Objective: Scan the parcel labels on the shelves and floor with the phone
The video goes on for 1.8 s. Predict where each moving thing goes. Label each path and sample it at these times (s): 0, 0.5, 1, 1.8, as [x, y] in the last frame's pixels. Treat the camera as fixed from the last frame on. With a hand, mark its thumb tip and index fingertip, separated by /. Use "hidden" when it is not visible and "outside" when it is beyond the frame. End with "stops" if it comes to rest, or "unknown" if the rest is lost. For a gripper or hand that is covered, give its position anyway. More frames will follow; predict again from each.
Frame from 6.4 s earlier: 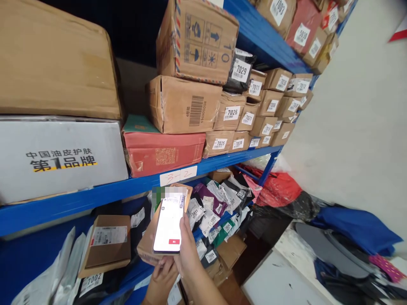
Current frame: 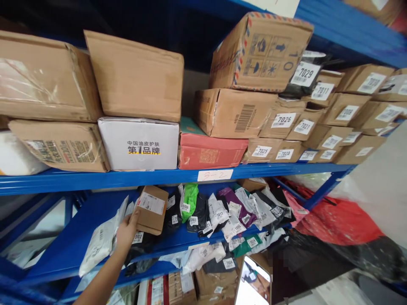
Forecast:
smartphone: hidden [176, 292] [167, 276] [171, 276]
small flat brown cardboard box: [151, 210] [170, 237] stops
left hand: [137, 211]/[136, 214] [162, 216]/[161, 221] stops

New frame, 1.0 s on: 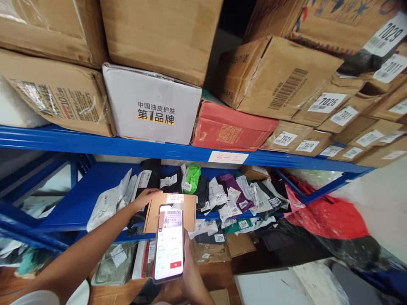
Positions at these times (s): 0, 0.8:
right hand: [188, 234]/[174, 226] [180, 247]/[180, 225]

